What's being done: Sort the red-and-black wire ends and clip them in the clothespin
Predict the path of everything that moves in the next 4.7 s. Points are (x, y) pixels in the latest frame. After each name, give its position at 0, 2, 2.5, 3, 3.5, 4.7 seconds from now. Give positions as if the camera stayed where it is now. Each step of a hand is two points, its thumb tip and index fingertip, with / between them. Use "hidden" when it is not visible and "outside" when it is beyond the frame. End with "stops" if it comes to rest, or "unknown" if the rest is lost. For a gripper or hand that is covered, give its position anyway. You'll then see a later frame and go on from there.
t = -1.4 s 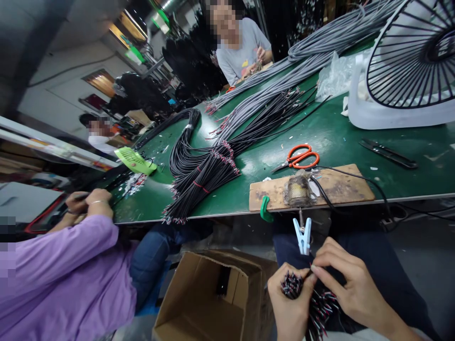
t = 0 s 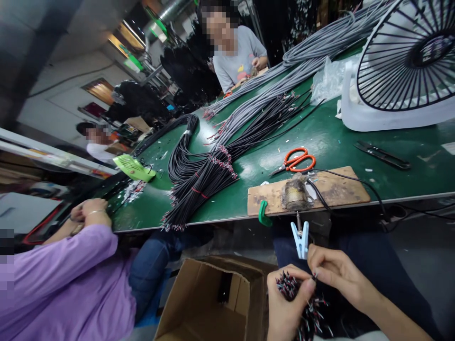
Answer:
bundle of black cables with red and white wire ends: (299, 296) (300, 296) (298, 295) (297, 297) (289, 290) (302, 290)
left hand: (311, 278)/(309, 282) (307, 280)/(295, 279) (304, 278)/(296, 282) (310, 286)/(308, 292) (300, 269)/(304, 284) (313, 275)/(302, 277)
right hand: (314, 268)/(317, 282) (304, 264)/(307, 276) (311, 262)/(305, 268) (309, 269)/(310, 284) (299, 224)/(294, 243) (303, 263)/(304, 274)

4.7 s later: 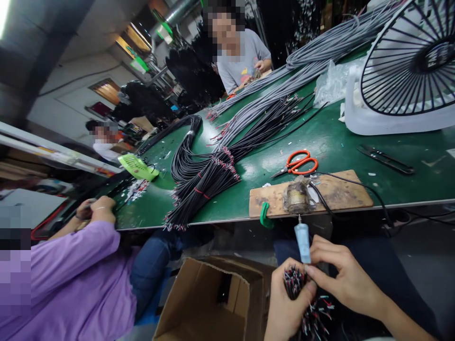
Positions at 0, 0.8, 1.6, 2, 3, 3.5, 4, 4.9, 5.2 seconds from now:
bundle of black cables with red and white wire ends: (303, 294) (302, 297) (303, 303) (299, 310) (298, 301) (297, 301) (293, 303) (292, 301) (294, 287)
left hand: (313, 279)/(302, 281) (307, 277)/(305, 285) (308, 279)/(309, 294) (309, 294)/(309, 296) (307, 284)/(304, 291) (304, 284)/(301, 287) (311, 292)/(309, 292) (308, 282)/(307, 284) (305, 267)/(306, 273)
right hand: (303, 266)/(305, 277) (311, 269)/(310, 281) (317, 275)/(312, 280) (311, 276)/(311, 288) (319, 285)/(307, 281) (320, 280)/(307, 278) (316, 261)/(315, 275) (306, 228)/(301, 246) (301, 229)/(298, 247)

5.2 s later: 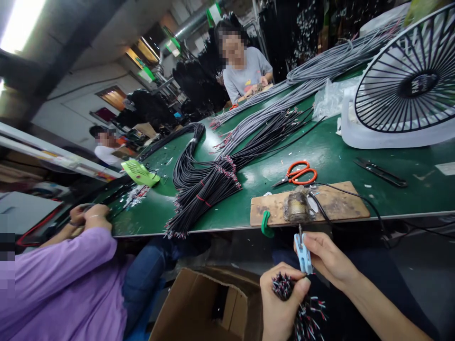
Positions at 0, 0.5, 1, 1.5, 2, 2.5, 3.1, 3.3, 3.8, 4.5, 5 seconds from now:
bundle of black cables with red and white wire ends: (294, 297) (297, 306) (309, 316) (299, 314) (300, 316) (293, 295) (302, 304) (311, 309) (305, 306) (298, 309) (294, 308)
left hand: (306, 277)/(307, 283) (309, 285)/(311, 291) (320, 295)/(312, 304) (307, 294)/(303, 300) (314, 295)/(315, 300) (302, 275)/(301, 281) (310, 286)/(302, 289) (320, 290)/(314, 294) (314, 288)/(305, 295) (306, 288)/(302, 293) (302, 288)/(302, 297)
right hand: (301, 238)/(299, 257) (316, 265)/(316, 277) (307, 285)/(307, 294) (315, 283)/(313, 291) (309, 265)/(310, 278) (303, 239)/(297, 257) (315, 278)/(317, 285) (309, 286)/(311, 294) (311, 275)/(312, 285) (312, 277)/(312, 289) (309, 286)/(305, 289)

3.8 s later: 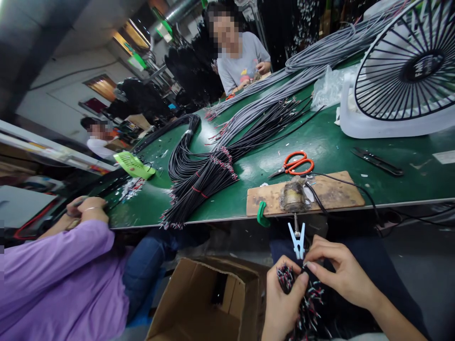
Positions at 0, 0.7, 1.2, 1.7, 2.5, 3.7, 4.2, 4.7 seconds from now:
bundle of black cables with red and white wire ends: (299, 290) (292, 293) (287, 292) (290, 293) (286, 281) (290, 291) stops
left hand: (308, 273)/(299, 281) (300, 274)/(296, 278) (296, 274)/(296, 282) (306, 281)/(305, 290) (300, 263)/(300, 273) (296, 272)/(293, 282) stops
right hand: (305, 262)/(306, 271) (306, 263)/(306, 275) (303, 271)/(299, 275) (307, 268)/(303, 278) (302, 227)/(289, 244) (308, 269)/(306, 278) stops

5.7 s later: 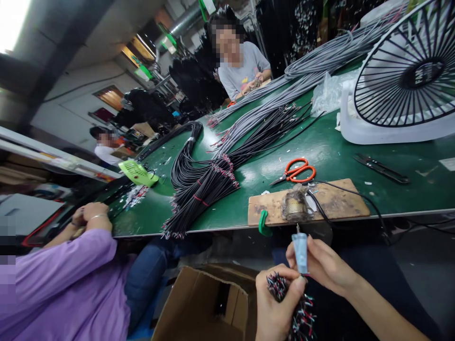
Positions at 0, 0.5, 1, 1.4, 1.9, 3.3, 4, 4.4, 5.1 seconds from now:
bundle of black cables with red and white wire ends: (290, 297) (295, 309) (299, 315) (304, 320) (301, 318) (284, 306) (290, 299) (289, 300) (304, 314)
left hand: (298, 278)/(293, 277) (307, 290)/(305, 297) unknown
right hand: (305, 236)/(289, 254) (312, 286)/(309, 285) (314, 302)/(313, 315) (310, 290)/(310, 302) (321, 313)/(312, 311) (302, 240)/(291, 252) (302, 240)/(293, 254) (314, 240)/(302, 258) (300, 283)/(302, 293)

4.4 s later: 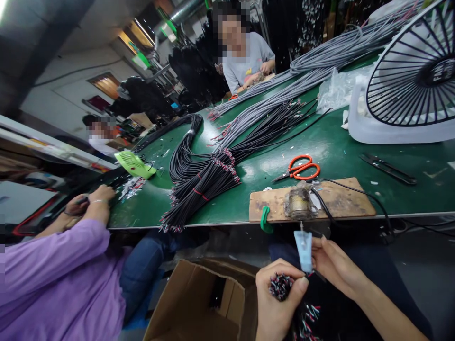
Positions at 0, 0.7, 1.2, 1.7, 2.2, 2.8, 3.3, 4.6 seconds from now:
bundle of black cables with red and white wire ends: (291, 297) (305, 311) (301, 314) (295, 317) (293, 297) (295, 303) (298, 309) (302, 313)
left hand: (307, 278)/(308, 284) (316, 293)/(304, 293) (309, 294)/(308, 308) (312, 300)/(307, 309) (305, 275)/(304, 286) (309, 283)/(312, 294) (307, 284)/(309, 299) (310, 286)/(308, 299)
right hand: (318, 238)/(305, 256) (302, 281)/(304, 290) (310, 282)/(308, 292) (308, 272)/(309, 282) (301, 235)/(297, 252) (317, 248)/(312, 256) (311, 272)/(315, 288) (313, 276)/(312, 287)

